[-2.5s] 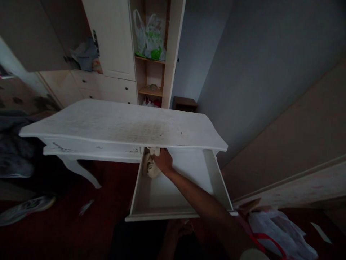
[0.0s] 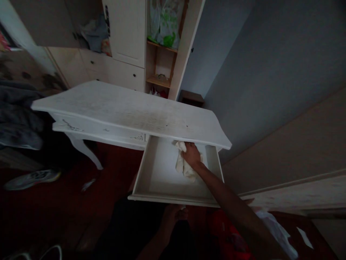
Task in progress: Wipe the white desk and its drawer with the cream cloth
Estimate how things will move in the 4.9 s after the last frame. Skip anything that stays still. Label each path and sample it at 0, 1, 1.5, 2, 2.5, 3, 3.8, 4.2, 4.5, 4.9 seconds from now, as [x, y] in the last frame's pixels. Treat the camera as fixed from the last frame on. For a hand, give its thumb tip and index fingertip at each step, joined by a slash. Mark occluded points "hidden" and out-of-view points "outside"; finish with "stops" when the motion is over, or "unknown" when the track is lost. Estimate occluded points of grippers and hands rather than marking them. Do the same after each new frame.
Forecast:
cream cloth: [186, 162] [158, 170] [140, 179] [182, 196] [208, 182] [195, 163] [159, 175] [151, 191] [183, 194] [217, 189]
right hand: [184, 151]/[183, 142] [164, 165]/[156, 150] [144, 182]/[133, 176] [182, 209]/[170, 196] [215, 184]/[206, 174] [188, 149]/[190, 144] [148, 166]/[148, 163] [157, 197]/[150, 197] [189, 203]/[180, 200] [224, 197]/[215, 184]

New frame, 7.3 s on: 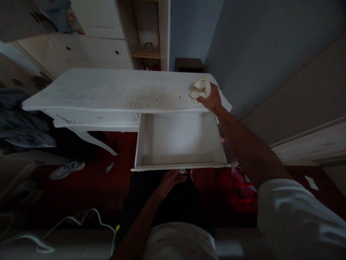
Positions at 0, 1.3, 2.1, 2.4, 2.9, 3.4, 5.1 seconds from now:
cream cloth: hidden [199, 90] [199, 91] [199, 91] [199, 91] [203, 110] [144, 126]
white desk drawer: [180, 142] [176, 131] [176, 120] stops
left hand: [178, 171]/[184, 172] [177, 140]/[182, 146] [176, 119]/[177, 119] [176, 118]/[179, 121] [135, 86]/[134, 93] [129, 84]/[130, 91] [137, 90]/[138, 98]

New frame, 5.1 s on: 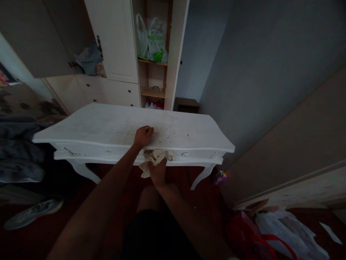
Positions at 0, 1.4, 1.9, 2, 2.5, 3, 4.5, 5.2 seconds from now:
cream cloth: [153, 161] [211, 160] [178, 171] [171, 171] [155, 163] [156, 160] [175, 163] [196, 126]
right hand: [150, 162]/[157, 153] [215, 167]/[215, 157] [176, 170]/[181, 162] [170, 169]/[175, 158] [157, 172]/[152, 158] [159, 168]/[153, 155] [174, 173]/[175, 158] [199, 134]/[203, 117]

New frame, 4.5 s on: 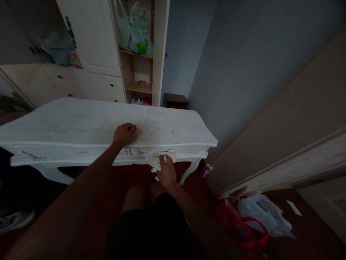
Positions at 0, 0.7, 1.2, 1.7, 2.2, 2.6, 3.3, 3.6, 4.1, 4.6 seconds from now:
cream cloth: [161, 161] [179, 122] [174, 125] [180, 127] stops
white desk drawer: [169, 153] [169, 153] [169, 153] [169, 153] [169, 153] [169, 153] [169, 153] [171, 152] [172, 153] [174, 163]
left hand: [135, 127]/[133, 133] [135, 126]/[134, 132] [135, 126]/[133, 133] [132, 124]/[132, 132] [128, 123]/[130, 129] stops
right hand: [160, 171]/[161, 156] [181, 130]/[185, 112] [174, 136]/[174, 122] [203, 121]/[204, 129] [204, 124]/[204, 131] [204, 124]/[204, 132] [175, 158]/[173, 163] [172, 149]/[168, 153] [172, 152]/[169, 154] [175, 169]/[171, 174]

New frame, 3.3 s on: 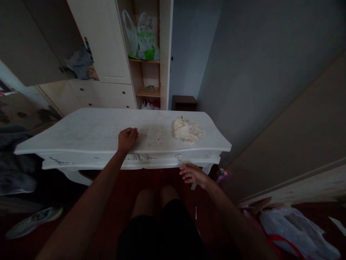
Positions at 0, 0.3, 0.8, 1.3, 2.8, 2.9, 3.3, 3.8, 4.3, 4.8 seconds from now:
cream cloth: [188, 131] [188, 131] [188, 131] [188, 131] [188, 131] [188, 131] [188, 131] [192, 133] [166, 165] [168, 167]
white desk drawer: [179, 157] [179, 157] [180, 158] [182, 169] [178, 189] stops
left hand: [136, 129]/[137, 136] [136, 129]/[137, 136] [136, 129]/[138, 135] [136, 129]/[138, 135] [140, 131]/[139, 138] [140, 131]/[139, 137] [171, 124]/[166, 116] [190, 141]/[191, 125] [165, 183]/[170, 166] [171, 167]/[160, 152]
right hand: [183, 164]/[181, 169] [180, 154]/[176, 158] [179, 157]/[177, 159] [183, 175]/[179, 181] [181, 221]/[176, 229] unknown

